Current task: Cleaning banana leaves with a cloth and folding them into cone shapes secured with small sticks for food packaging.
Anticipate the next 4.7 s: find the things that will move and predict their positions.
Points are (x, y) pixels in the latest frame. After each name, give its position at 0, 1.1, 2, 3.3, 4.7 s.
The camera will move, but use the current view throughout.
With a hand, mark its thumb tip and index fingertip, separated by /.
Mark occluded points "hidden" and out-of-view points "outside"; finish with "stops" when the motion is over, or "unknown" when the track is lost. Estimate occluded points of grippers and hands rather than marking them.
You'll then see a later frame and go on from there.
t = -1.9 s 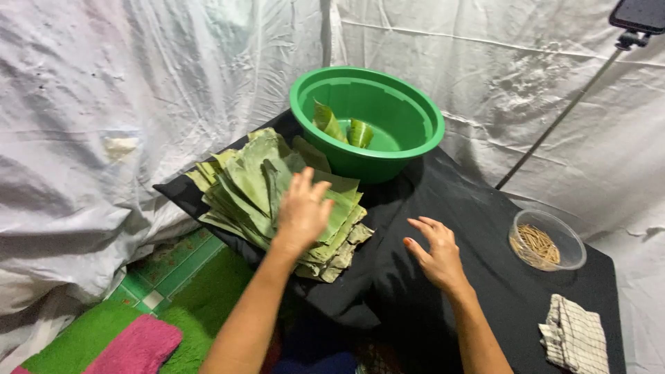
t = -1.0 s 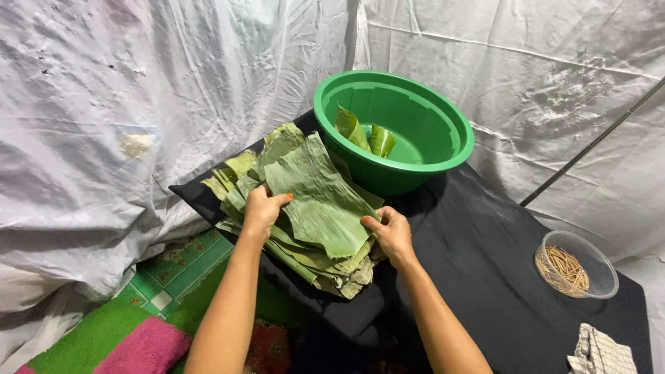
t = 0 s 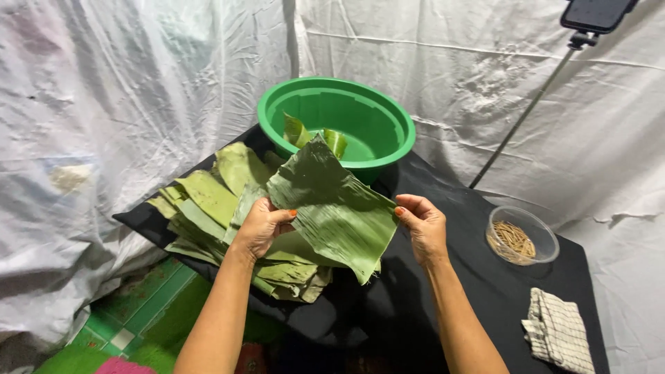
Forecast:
small dark green banana leaf piece: (332, 208) (459, 258) (460, 257) (463, 265) (471, 263)
large light green banana leaf piece: (283, 231) (381, 243) stops
white checkered cloth: (558, 330) (558, 330) (558, 330) (558, 330) (457, 254)
left hand: (293, 215)/(292, 202) (440, 222)/(443, 217) (411, 211)/(413, 208) (412, 251)/(421, 234) (413, 254)/(419, 229)
right hand: (395, 208)/(400, 196) (483, 221)/(484, 214) (522, 252)/(524, 251) (535, 262)/(536, 256) (449, 265)/(439, 243)

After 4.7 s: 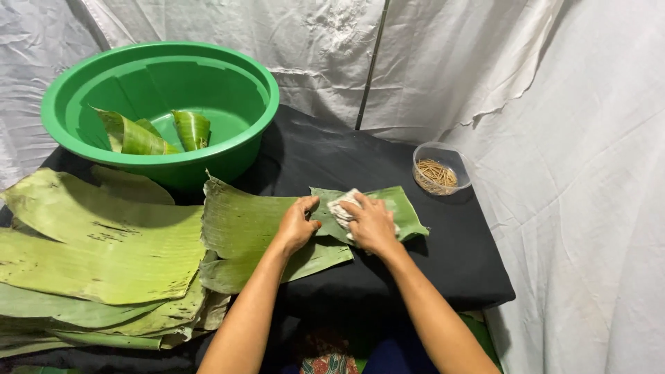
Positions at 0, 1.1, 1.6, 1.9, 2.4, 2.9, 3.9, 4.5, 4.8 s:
large light green banana leaf piece: (260, 235) (260, 235) (235, 249) (129, 249) (109, 254) stops
white checkered cloth: (355, 213) (376, 227) (376, 227) (376, 227) (376, 227) (372, 216) (361, 203) (396, 211) (343, 200)
left hand: (320, 226)/(318, 198) (277, 193)/(278, 175) (169, 238)/(155, 194) (41, 234)/(33, 197) (179, 177)/(182, 160) (320, 222)/(318, 203) stops
right hand: (356, 222)/(341, 205) (362, 242)/(360, 239) (325, 262)/(321, 252) (239, 309)/(223, 286) (353, 227)/(345, 220) (384, 227)/(371, 210) (374, 227)/(357, 206) (413, 231)/(395, 217) (352, 221)/(337, 204)

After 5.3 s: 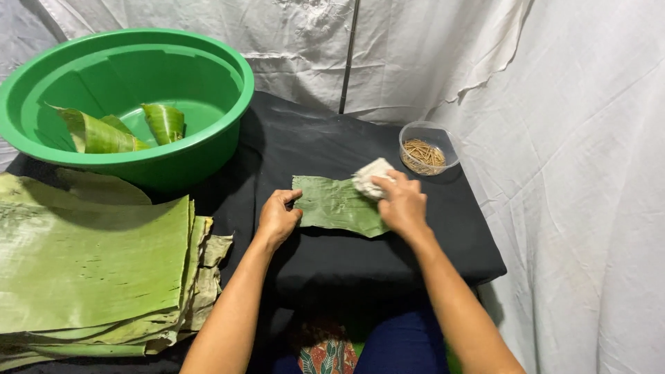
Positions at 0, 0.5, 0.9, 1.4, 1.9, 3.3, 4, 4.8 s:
white checkered cloth: (375, 180) (380, 198) (383, 207) (383, 207) (381, 204) (361, 196) (357, 183) (323, 183)
left hand: (301, 214)/(302, 193) (303, 216)/(302, 193) (303, 216)/(304, 193) (304, 217)/(305, 194) (369, 216)/(364, 192) (365, 211)/(378, 201) (359, 196)/(371, 188) (327, 194)/(339, 186)
right hand: (388, 203)/(372, 183) (378, 219)/(376, 195) (410, 204)/(407, 195) (402, 207)/(402, 192) (407, 214)/(398, 195) (408, 219)/(397, 195) stops

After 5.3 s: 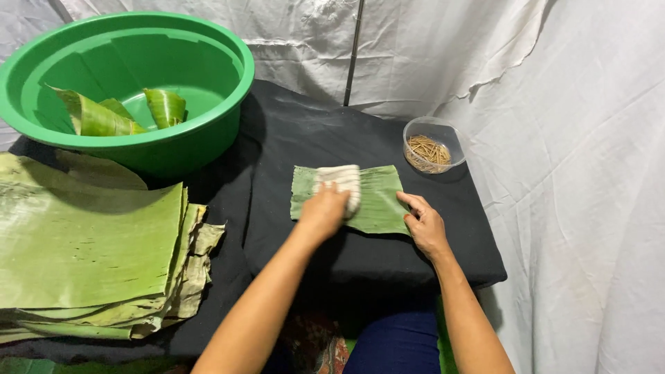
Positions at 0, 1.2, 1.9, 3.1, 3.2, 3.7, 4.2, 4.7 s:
small dark green banana leaf piece: (353, 199) (359, 200) (342, 196) (342, 199) (343, 198) (331, 192) (334, 198) (333, 198)
white checkered cloth: (338, 189) (312, 174) (316, 189) (300, 196) (300, 195) (373, 203) (435, 203) (435, 203)
left hand: (339, 198)/(349, 196) (308, 194)/(323, 179) (311, 205)/(328, 194) (271, 198)/(275, 182) (273, 196)/(281, 185) (272, 197)/(279, 183) (283, 206)/(278, 172) (279, 204)/(272, 164)
right hand: (407, 221)/(396, 195) (410, 217)/(401, 186) (391, 219)/(384, 193) (295, 207)/(306, 179) (285, 213)/(299, 182) (378, 223)/(372, 197) (395, 201)/(395, 180) (378, 196)/(380, 183)

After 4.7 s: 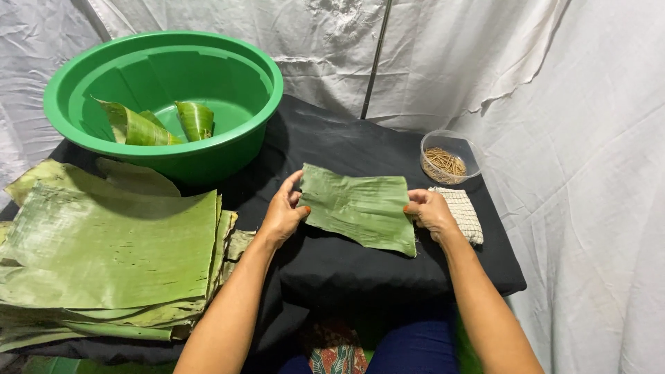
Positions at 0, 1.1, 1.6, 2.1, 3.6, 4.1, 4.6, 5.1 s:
white checkered cloth: (458, 214) (449, 210) (387, 195) (348, 205) (403, 192) (405, 221) (353, 193) (373, 196)
left hand: (308, 213)/(301, 174) (316, 215)/(319, 200) (316, 216)/(321, 199) (314, 217)/(319, 200) (313, 217)/(319, 198) stops
right hand: (403, 207)/(404, 195) (445, 221)/(439, 203) (419, 182)/(397, 161) (332, 224)/(329, 201) (412, 212)/(392, 193) (422, 234)/(398, 232) (365, 209)/(343, 201) (390, 213)/(366, 205)

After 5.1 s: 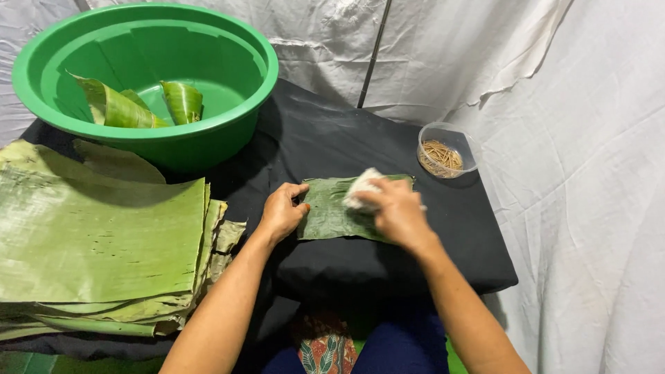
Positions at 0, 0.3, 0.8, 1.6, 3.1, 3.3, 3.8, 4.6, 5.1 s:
small dark green banana leaf piece: (353, 209) (355, 206) (354, 207) (356, 207) (355, 207) (354, 209) (371, 174) (344, 206) (344, 205)
white checkered cloth: (368, 192) (360, 215) (380, 186) (354, 185) (464, 226) stops
left hand: (306, 208)/(309, 187) (307, 210)/(308, 185) (308, 211)/(308, 186) (307, 213)/(309, 187) (304, 204)/(301, 177) (300, 204)/(299, 176) (305, 183)/(306, 173) (286, 201)/(314, 189) (325, 228)/(322, 195)
right hand: (383, 208)/(359, 200) (373, 231)/(349, 225) (396, 205)/(374, 193) (367, 202)/(344, 192) (418, 205)/(417, 178) (401, 193)/(406, 168) (434, 170)/(432, 165) (360, 216)/(361, 185) (367, 201)/(360, 182)

